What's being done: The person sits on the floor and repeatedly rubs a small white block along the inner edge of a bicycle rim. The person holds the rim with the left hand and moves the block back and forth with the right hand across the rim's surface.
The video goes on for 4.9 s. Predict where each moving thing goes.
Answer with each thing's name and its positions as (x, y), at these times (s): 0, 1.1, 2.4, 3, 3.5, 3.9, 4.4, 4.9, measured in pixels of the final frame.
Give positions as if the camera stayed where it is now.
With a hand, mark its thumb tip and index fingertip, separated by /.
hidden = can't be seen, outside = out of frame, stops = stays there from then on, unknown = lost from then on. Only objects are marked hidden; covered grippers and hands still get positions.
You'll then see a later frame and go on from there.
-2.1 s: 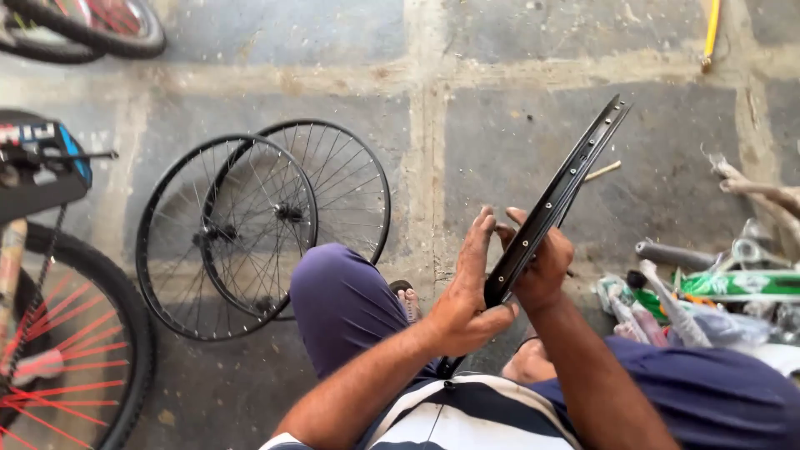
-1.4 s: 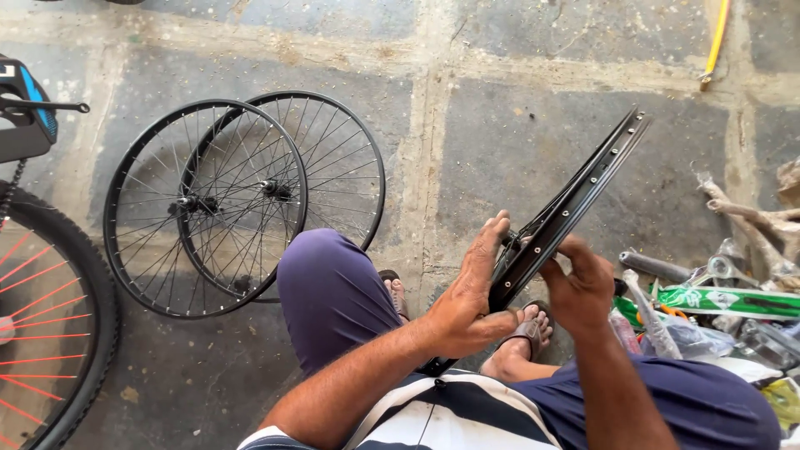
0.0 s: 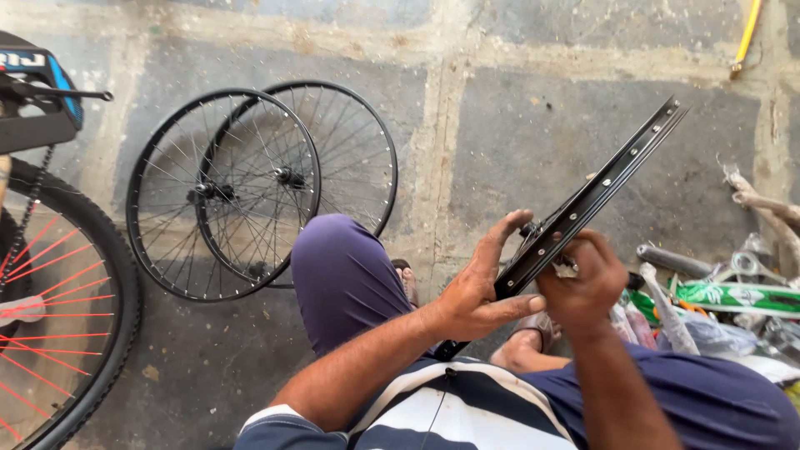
black spoked bicycle wheel: (560, 230) (567, 226) (578, 234) (570, 232) (563, 223) (558, 224) (565, 227) (571, 229)
left hand: (537, 305)/(513, 210) (543, 312)/(515, 210) (553, 325)/(530, 222) (546, 322)/(521, 222) (586, 244)/(585, 147) (513, 296)/(535, 212) (542, 316)/(520, 217) (548, 322)/(539, 224)
right hand: (526, 258)/(549, 240) (524, 244)/(530, 216) (534, 275)/(528, 245) (547, 288)/(535, 250) (574, 260)/(556, 240) (560, 252)/(566, 230) (552, 244)/(576, 246) (564, 240)/(586, 235)

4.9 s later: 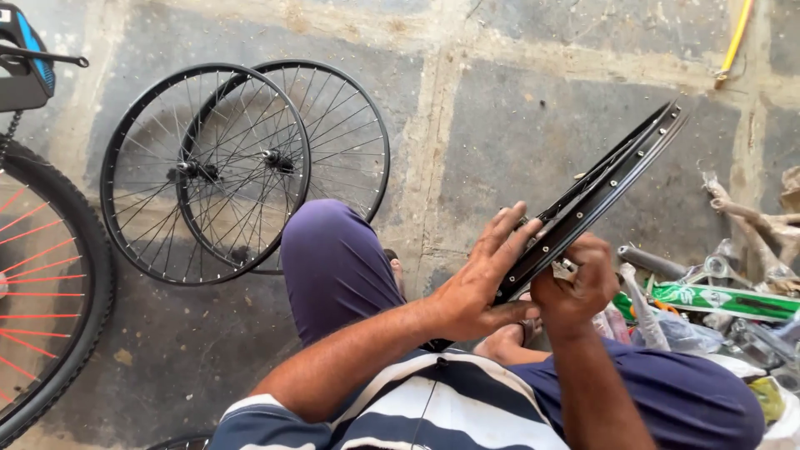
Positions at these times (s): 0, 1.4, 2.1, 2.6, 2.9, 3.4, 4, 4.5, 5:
black spoked bicycle wheel: (561, 225) (572, 231) (565, 230) (553, 224) (558, 226) (570, 228) (570, 229) (575, 235) (579, 230)
small silvery-white block tool: (564, 269) (574, 269) (574, 254) (573, 243) (571, 252) (567, 269) (578, 264) stops
left hand: (535, 313)/(531, 219) (546, 316)/(548, 234) (539, 313)/(537, 232) (544, 265)/(568, 172) (519, 291)/(551, 209) (549, 311)/(529, 205) (550, 320)/(530, 205) (550, 311)/(537, 207) (554, 319)/(540, 211)
right hand: (554, 235)/(574, 231) (561, 242)/(580, 229) (540, 258)/(542, 229) (577, 248)/(581, 231) (565, 243)/(561, 228) (549, 243)/(574, 248) (544, 249)/(559, 227) (549, 272)/(538, 235) (566, 260)/(578, 245)

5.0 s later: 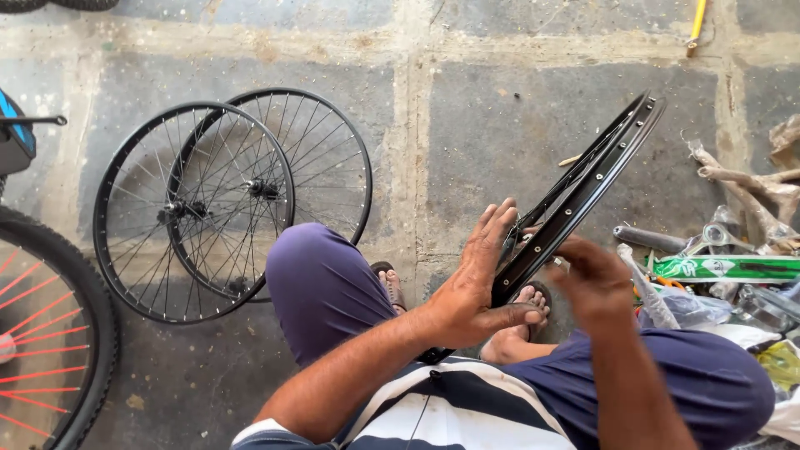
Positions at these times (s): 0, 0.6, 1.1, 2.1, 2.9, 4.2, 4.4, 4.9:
black spoked bicycle wheel: (549, 226) (556, 232) (552, 232) (537, 226) (531, 223) (539, 223) stops
small silvery-white block tool: (558, 262) (562, 262) hidden hidden (547, 262) (551, 252) (556, 249) (547, 245)
left hand: (536, 319)/(508, 213) (539, 324)/(514, 220) (535, 320)/(509, 216) (494, 303)/(514, 224) (519, 307)/(500, 215) (520, 308)/(483, 212) (522, 310)/(488, 214) (523, 310)/(492, 217)
right hand: (541, 257)/(551, 241) (519, 265)/(519, 236) (536, 275)/(517, 239) (554, 235)/(549, 222) (523, 246)/(542, 227) (525, 229)/(555, 238) (540, 257)/(550, 216) (509, 250)/(503, 224)

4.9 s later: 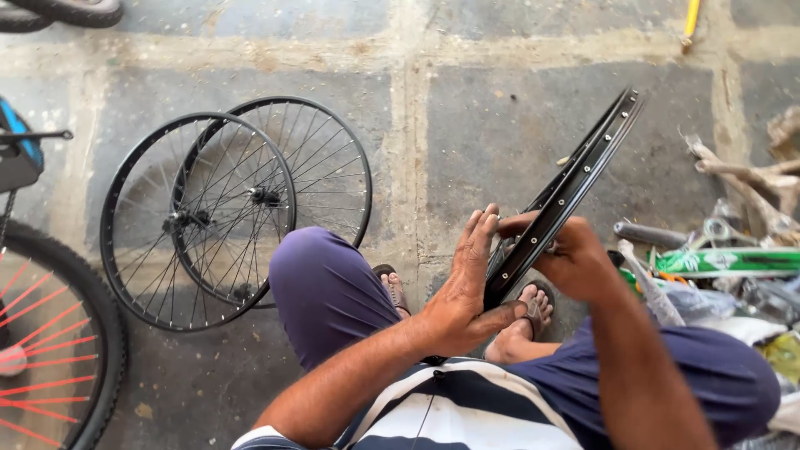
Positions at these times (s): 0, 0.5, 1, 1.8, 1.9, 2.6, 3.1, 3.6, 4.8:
small silvery-white block tool: (543, 246) (535, 242) (528, 238) (537, 266) (542, 260) (539, 261) (537, 261) (550, 263) (550, 255)
left hand: (522, 310)/(488, 220) (517, 304)/(484, 211) (516, 255)/(521, 167) (519, 306)/(481, 211) (520, 309)/(482, 212) (522, 315)/(487, 219) (518, 308)/(483, 214) (523, 313)/(487, 217) (524, 313)/(491, 216)
right hand: (507, 252)/(501, 227) (519, 252)/(502, 222) (537, 232)/(538, 214) (510, 258)/(532, 241) (527, 257)/(537, 236) (508, 236)/(519, 210) (516, 240)/(539, 239) (527, 248)/(541, 223) (537, 262)/(536, 231)

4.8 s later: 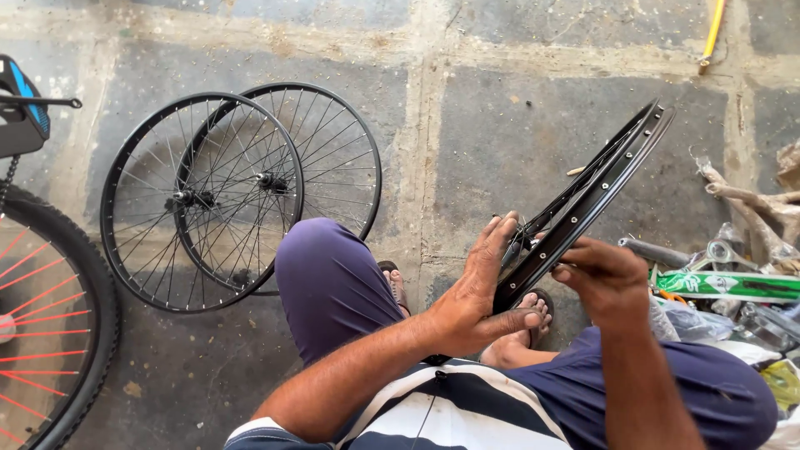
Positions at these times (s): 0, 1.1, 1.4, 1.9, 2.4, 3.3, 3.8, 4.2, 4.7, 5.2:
black spoked bicycle wheel: (555, 230) (552, 234) (547, 230) (532, 225) (535, 227) (526, 221) (531, 226) (548, 231) stops
small silvery-white block tool: (562, 266) (559, 268) (558, 268) hidden hidden (528, 231) hidden hidden hidden (556, 263)
left hand: (533, 322)/(507, 223) (530, 319)/(504, 225) (526, 318)/(501, 223) (571, 213)/(559, 127) (498, 300)/(506, 222) (531, 293)/(489, 189) (528, 299)/(490, 200) (540, 313)/(502, 207) stops
right hand: (549, 272)/(551, 241) (540, 279)/(522, 254) (533, 258)/(546, 233) (535, 231)/(527, 216) (519, 248)/(515, 230) (507, 217)/(520, 199) (517, 223)/(543, 226) (548, 270)/(527, 238) (522, 233)/(529, 201) (528, 232)/(556, 234)

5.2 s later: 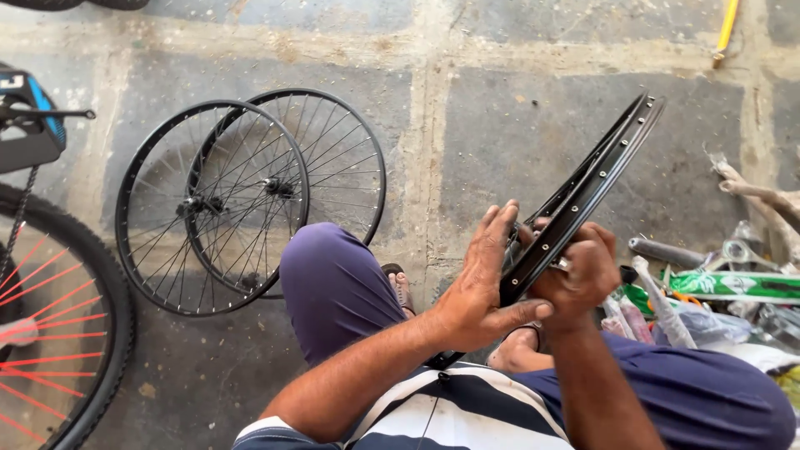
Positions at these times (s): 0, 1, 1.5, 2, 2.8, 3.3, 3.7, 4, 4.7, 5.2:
black spoked bicycle wheel: (554, 230) (535, 229) (542, 235) (543, 229) (548, 234) stops
small silvery-white block tool: (561, 264) (553, 264) (545, 259) (538, 256) (547, 257) (553, 258) (558, 261) (562, 264) (563, 268) (556, 263)
left hand: (544, 315)/(504, 212) (584, 250)/(564, 142) (496, 315)/(512, 231) (528, 298)/(513, 216) (534, 307)/(524, 227) (529, 306)/(519, 228) (534, 312)/(497, 216) stops
right hand: (532, 233)/(560, 235) (535, 251)/(548, 224) (550, 251)/(538, 226) (522, 253)/(540, 229) (508, 252)/(515, 219) (531, 249)/(542, 231) (549, 256)/(535, 233) (519, 251)/(547, 237) (534, 251)/(564, 243) (541, 273)/(534, 239)

